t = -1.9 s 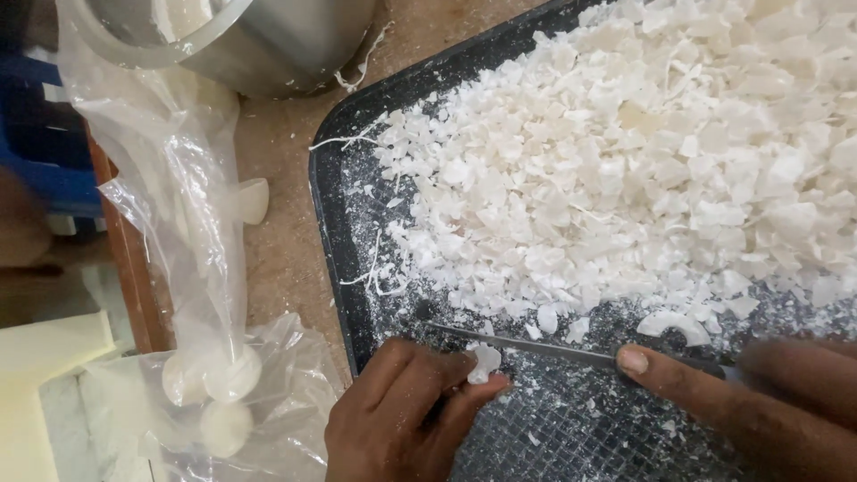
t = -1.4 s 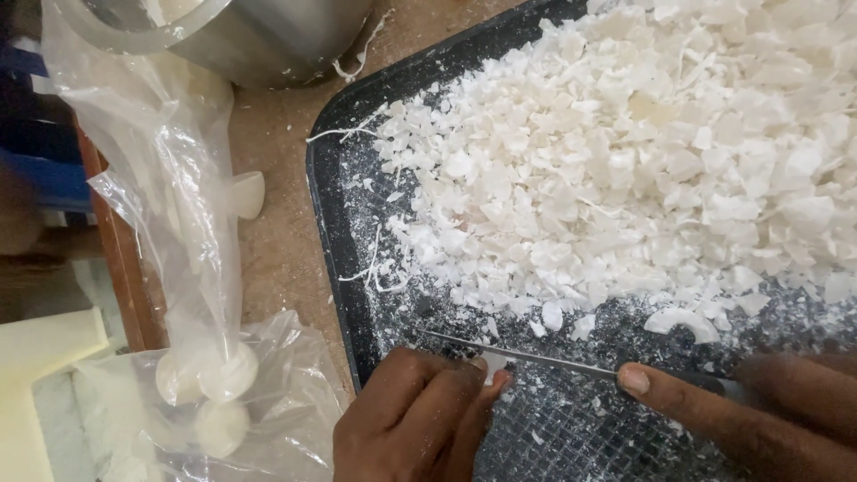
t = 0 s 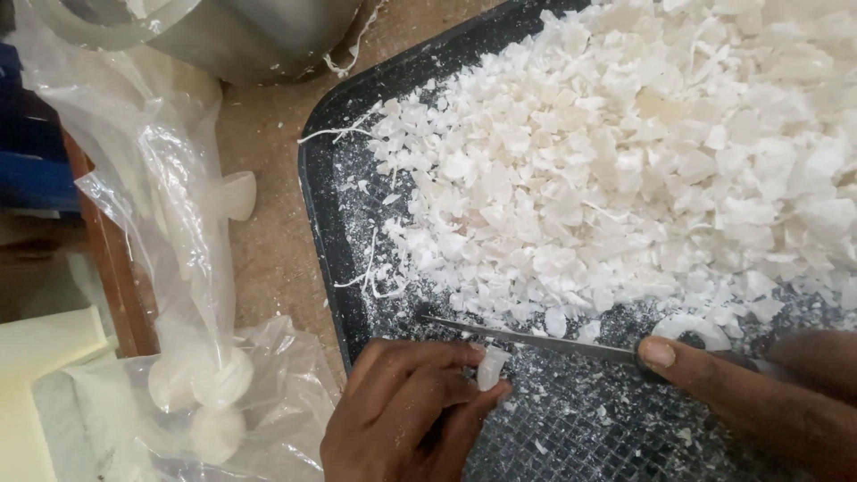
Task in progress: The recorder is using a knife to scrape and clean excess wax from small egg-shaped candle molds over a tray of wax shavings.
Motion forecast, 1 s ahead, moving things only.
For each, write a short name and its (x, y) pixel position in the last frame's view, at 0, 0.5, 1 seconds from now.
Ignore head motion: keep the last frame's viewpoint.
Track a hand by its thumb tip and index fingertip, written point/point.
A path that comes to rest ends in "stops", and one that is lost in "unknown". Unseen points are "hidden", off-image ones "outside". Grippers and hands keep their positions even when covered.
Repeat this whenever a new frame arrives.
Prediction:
left hand: (498, 388)/(471, 395) (503, 389)/(487, 363) (510, 393)/(481, 376)

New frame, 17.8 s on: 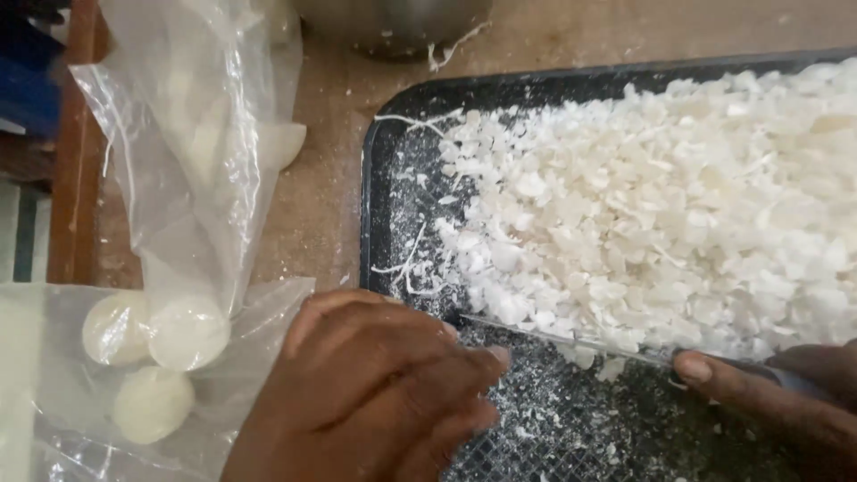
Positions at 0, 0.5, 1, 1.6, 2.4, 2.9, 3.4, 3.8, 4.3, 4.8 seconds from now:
knife with dark handle: hidden (622, 401) (622, 450) (614, 419) (711, 252) (662, 337) (649, 367) (634, 383) (619, 413) (629, 392)
half-egg-shaped wax piece: (283, 145) (283, 145) (283, 145) (319, 169) (459, 275) (457, 349) (471, 371) (476, 371) (483, 374) (486, 373)
left hand: (503, 416)/(498, 374) (477, 400)/(505, 373) (420, 344)/(448, 309) (316, 244)/(319, 183) (479, 325)/(439, 288) (470, 410)/(491, 310) (470, 430)/(510, 332) (473, 428)/(515, 332) (496, 430)/(513, 338) (501, 427)/(516, 336)

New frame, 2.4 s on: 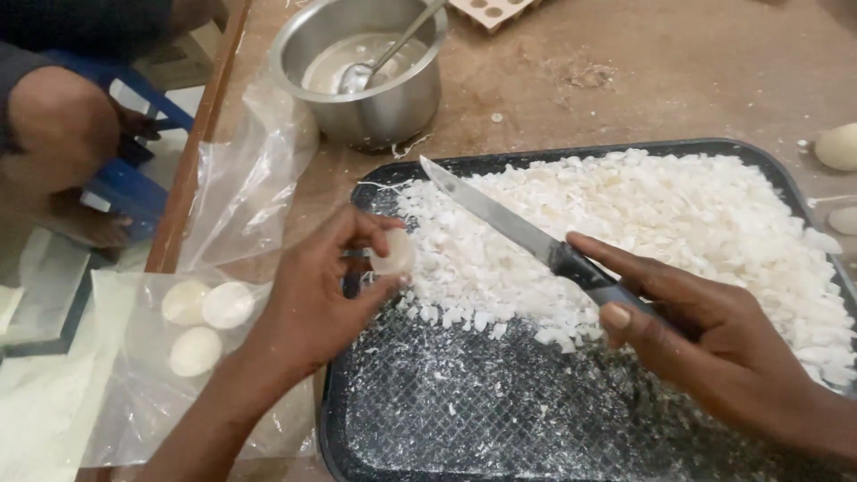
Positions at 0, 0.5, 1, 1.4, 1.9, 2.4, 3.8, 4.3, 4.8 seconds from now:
knife with dark handle: (542, 246) (552, 332) (560, 372) (553, 390) (542, 416) (548, 395) (545, 429) (549, 437) (551, 442)
half-egg-shaped wax piece: (392, 253) (390, 301) (398, 317) (402, 318) (404, 316) (408, 320) (413, 328) (416, 338) (415, 335)
left hand: (398, 274)/(375, 247) (393, 335)/(407, 269) (394, 352)/(422, 289) (396, 352)/(426, 291) (409, 347)/(423, 291) (414, 350)/(427, 295) (424, 359)/(432, 305) (413, 367)/(446, 318) (416, 365)/(422, 317)
right hand: (612, 311)/(591, 263) (619, 379)/(583, 322) (616, 420)/(595, 359) (614, 435)/(581, 380) (605, 418)/(577, 423) (593, 432)/(571, 403) (585, 438)/(556, 410) unknown

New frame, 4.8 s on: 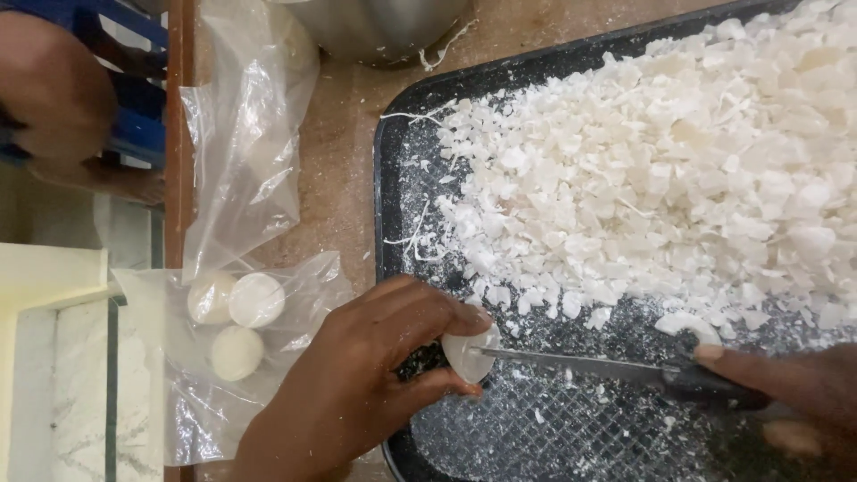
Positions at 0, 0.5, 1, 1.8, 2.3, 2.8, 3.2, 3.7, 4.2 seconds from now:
knife with dark handle: (644, 371) (643, 364) (625, 371) (631, 372) (615, 305) (631, 281) (614, 303) (630, 302) (609, 330)
half-egg-shaped wax piece: (470, 349) (468, 344) (471, 345) (496, 342) (492, 257) (488, 249) (486, 241) (509, 257) (511, 247)
left hand: (476, 393)/(476, 326) (490, 386)/(469, 324) (489, 399)/(484, 322) (503, 366)/(506, 309) (507, 365)/(475, 217) (460, 213)/(516, 202) (419, 219)/(497, 170) (483, 218)/(537, 198) (459, 207)/(549, 176)

